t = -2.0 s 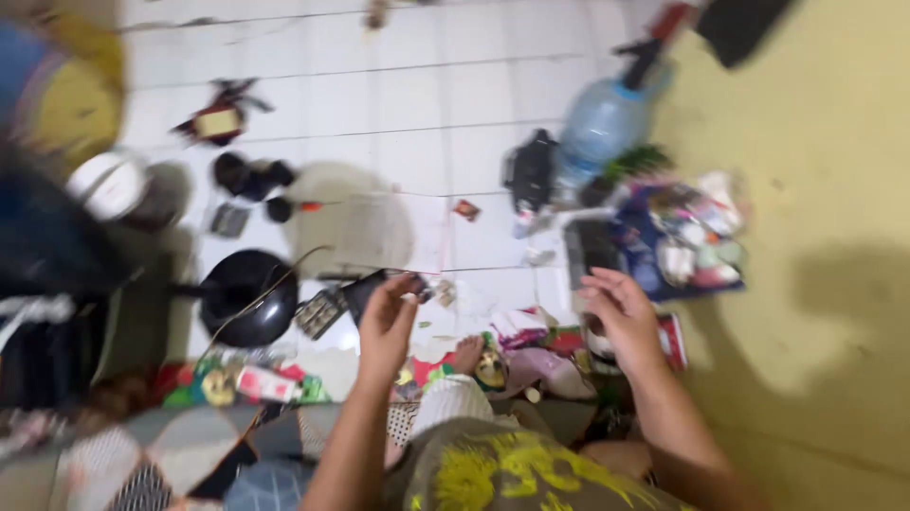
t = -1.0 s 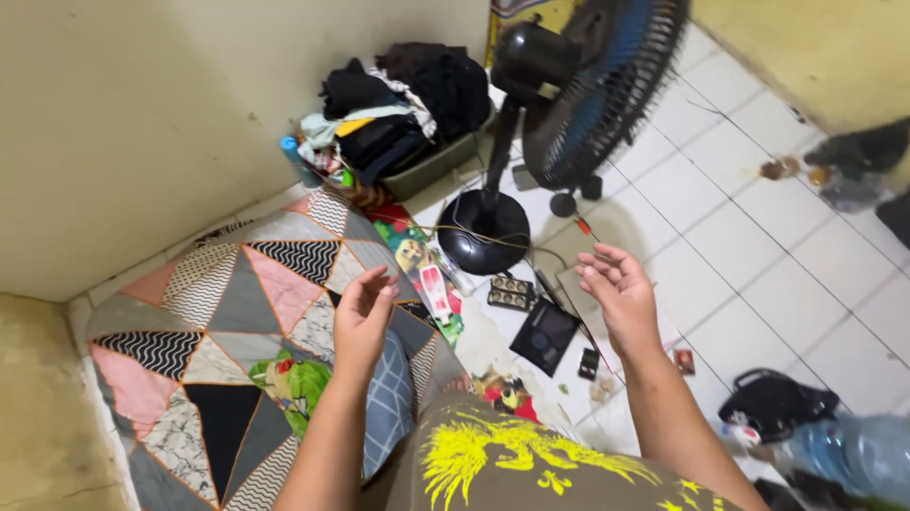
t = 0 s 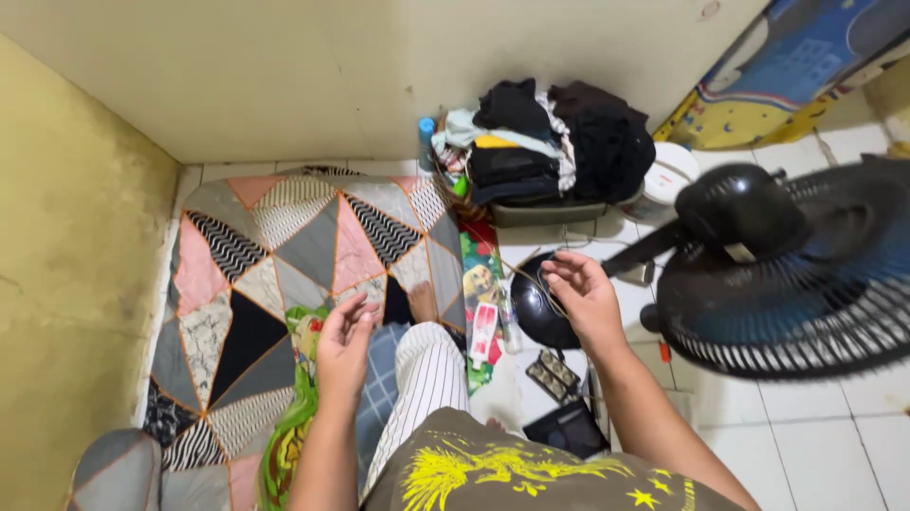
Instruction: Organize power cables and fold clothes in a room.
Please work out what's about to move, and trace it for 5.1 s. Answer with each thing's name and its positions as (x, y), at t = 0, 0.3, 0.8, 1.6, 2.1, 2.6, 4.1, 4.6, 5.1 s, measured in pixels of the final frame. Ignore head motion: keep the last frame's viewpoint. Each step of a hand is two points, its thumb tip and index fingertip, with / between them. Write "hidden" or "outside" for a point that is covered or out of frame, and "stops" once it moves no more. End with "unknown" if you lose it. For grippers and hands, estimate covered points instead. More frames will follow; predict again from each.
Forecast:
dark garment with blue panel: (512, 170) (512, 170) (512, 170) (520, 112) (517, 124) (520, 130) (545, 126) (559, 47) (531, 3)
black shorts with white logo: (512, 109) (512, 109) (512, 109) (512, 109) (512, 109) (512, 109) (527, 101) (512, 29) (450, 22)
left hand: (367, 316)/(363, 297) (336, 216)/(334, 204) (402, 73)/(407, 64) (511, 103)/(489, 98) (519, 146)/(523, 144) (515, 126)/(528, 105) (525, 97)/(526, 97) outside/(509, 1) outside
right hand: (554, 278)/(557, 257) (502, 171)/(507, 154) (509, 102)/(521, 95) (539, 115)/(547, 118) (538, 135)/(547, 155) (546, 164)/(538, 171) (552, 155)/(563, 156) (560, 105)/(569, 97) (557, 91)/(563, 87)

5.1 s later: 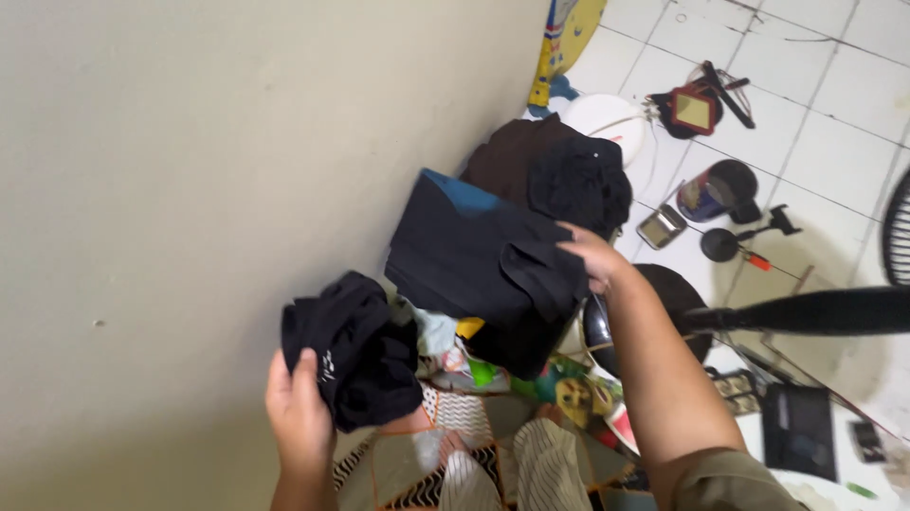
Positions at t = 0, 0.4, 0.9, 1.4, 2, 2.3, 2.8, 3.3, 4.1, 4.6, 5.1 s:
dark garment with blue panel: (483, 255) (484, 268) (546, 370) stops
black shorts with white logo: (355, 348) (393, 337) (472, 248) (502, 263) (598, 208) (663, 283) (638, 376) (573, 308) (483, 231) (534, 320) (604, 216)
left hand: (306, 354)/(310, 331) (356, 333)/(363, 319) (514, 306)/(497, 284) (458, 259)/(468, 244) (559, 209)/(492, 124) (608, 216)/(598, 206) (705, 66)/(717, 157) outside outside (310, 294)/(336, 262) (277, 214)/(304, 211)
right hand: (549, 249)/(534, 228) (523, 280)/(530, 255) (492, 252)/(486, 266) (573, 238)/(550, 229) (574, 156)/(573, 131) (667, 110)/(676, 49) (621, 233)/(594, 210) (554, 265)/(531, 240) (557, 300)/(546, 215) (847, 160)/(828, 79) outside/(897, 125)

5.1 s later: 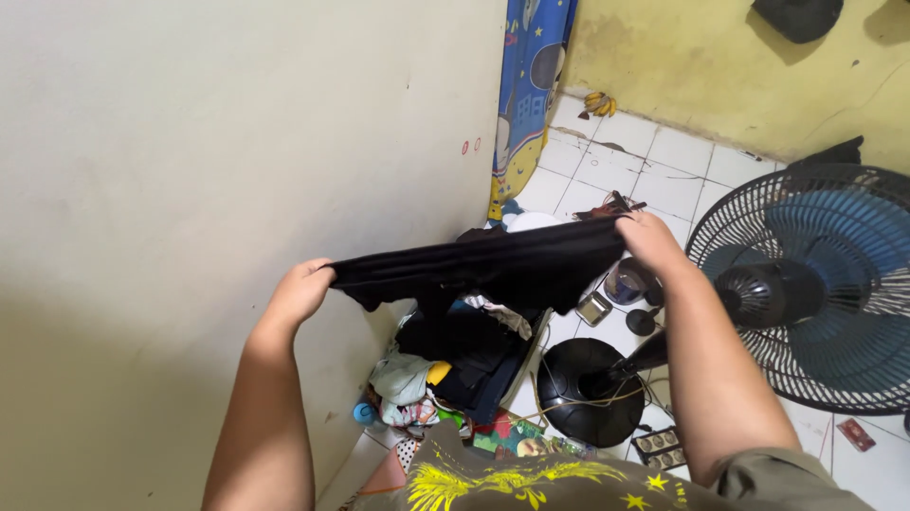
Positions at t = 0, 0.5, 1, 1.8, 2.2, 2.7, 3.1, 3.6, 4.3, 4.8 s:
black shorts with white logo: (476, 270) (476, 321) (455, 271) (440, 254) (439, 260) (428, 282) (467, 345) stops
light blue striped shorts: (401, 378) (401, 378) (401, 378) (401, 378) (401, 378) (401, 378) (393, 296) (380, 259) (393, 256) (427, 262)
left hand: (327, 272)/(339, 272) (458, 227)/(478, 238) (440, 293)/(428, 252) (395, 358)/(403, 345) (427, 318)/(417, 293) (437, 346)/(424, 328) (401, 373)/(393, 371) (362, 283)/(357, 280) (390, 212)/(385, 205) (418, 246)/(419, 235)
right hand: (620, 224)/(612, 233) (479, 234)/(467, 235) (484, 253)/(471, 235) (488, 376)/(478, 354) (487, 334)/(497, 310) (458, 344)/(462, 322) (458, 345)/(464, 319) (431, 305)/(422, 277) (453, 285)/(428, 244) (518, 335)/(526, 305)

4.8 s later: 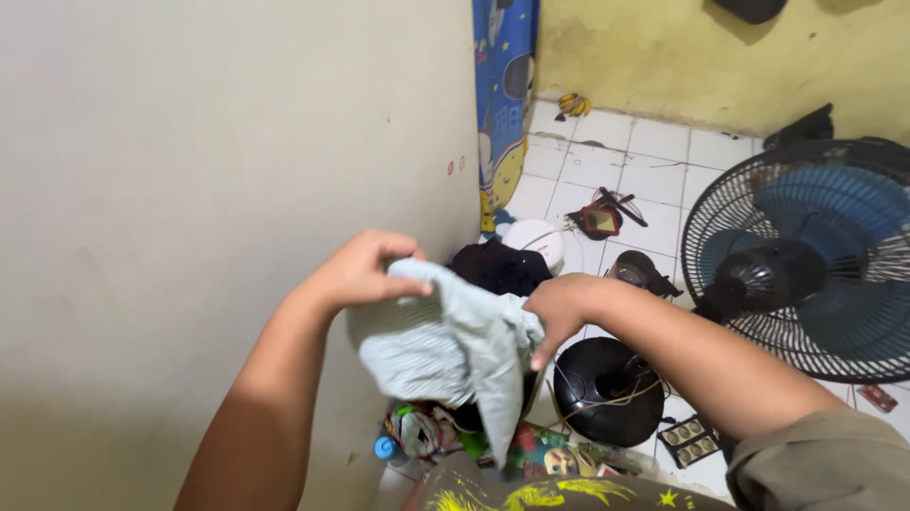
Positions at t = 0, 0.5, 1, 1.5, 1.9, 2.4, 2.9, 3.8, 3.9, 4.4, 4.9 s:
light blue striped shorts: (448, 341) (541, 284) (539, 282) (557, 323) (542, 289) (504, 282) (478, 366) (480, 362) (476, 354) (473, 357) (473, 374)
left hand: (424, 295)/(424, 282) (427, 284)/(411, 269) (435, 238)/(425, 227) (548, 256)/(523, 237) (508, 314)/(474, 241) (456, 273)/(456, 262) (444, 403)/(446, 401) (461, 355)/(446, 364) (459, 344)/(442, 349) (504, 367)/(467, 338) (484, 327)/(458, 308)
right hand: (538, 369)/(540, 334) (620, 263)/(622, 246) (650, 218)/(650, 206) (550, 271)/(542, 237) (562, 270)/(535, 216) (554, 260)/(539, 238) (514, 429)/(499, 414) (504, 351)/(519, 345) (502, 353)/(518, 347) (517, 326)/(532, 316) (530, 290)/(532, 282)

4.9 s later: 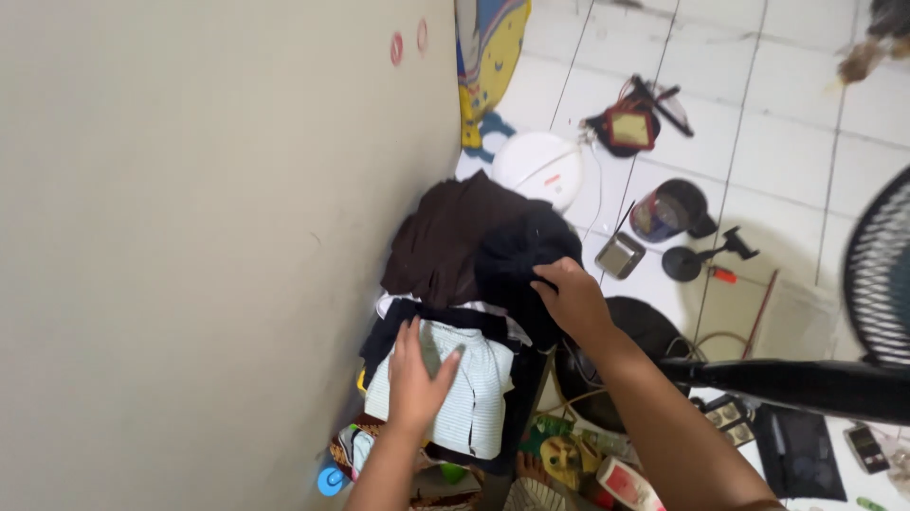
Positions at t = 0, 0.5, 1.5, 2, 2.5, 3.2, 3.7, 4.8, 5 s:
dark navy elastic-waist shorts: (526, 267) outside hidden hidden outside outside hidden (439, 374) (431, 364)
left hand: (458, 354)/(414, 316) outside/(675, 421) unknown
right hand: (536, 284)/(541, 267) (909, 406)/(801, 400) unknown

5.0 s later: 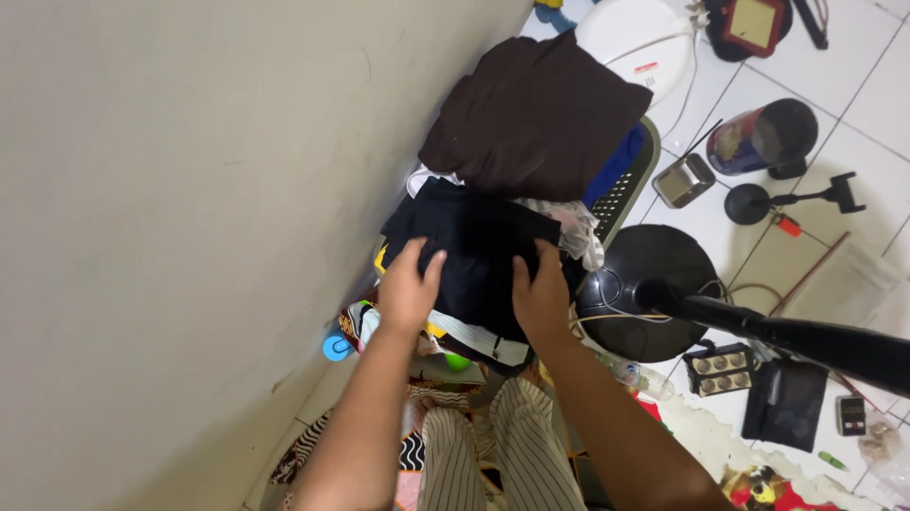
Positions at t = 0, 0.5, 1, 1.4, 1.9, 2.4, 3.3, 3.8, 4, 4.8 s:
dark navy elastic-waist shorts: (476, 263) (490, 258) (510, 252) (510, 252) (510, 252) (510, 252) (510, 252) (510, 252) (486, 249) (491, 249)
dark brown shirt: (533, 116) (533, 116) (533, 116) (534, 112) (541, 114) (556, 111) (549, 129) (550, 136) stops
left hand: (445, 255)/(428, 239) (445, 262)/(399, 247) (475, 267)/(441, 209) (533, 282)/(492, 221) (486, 224)/(446, 176) (517, 193)/(539, 165) (539, 199)/(524, 176) (460, 308)/(407, 301) (499, 297)/(442, 279) (409, 371)/(411, 381)
right hand: (518, 257)/(537, 238) (527, 272)/(578, 249) (585, 221)/(618, 200) (588, 136)/(605, 154) (608, 136)/(621, 131) (565, 186)/(569, 155) (553, 216)/(561, 188) (486, 330)/(507, 275) (495, 318)/(516, 274) (483, 383)/(485, 371)

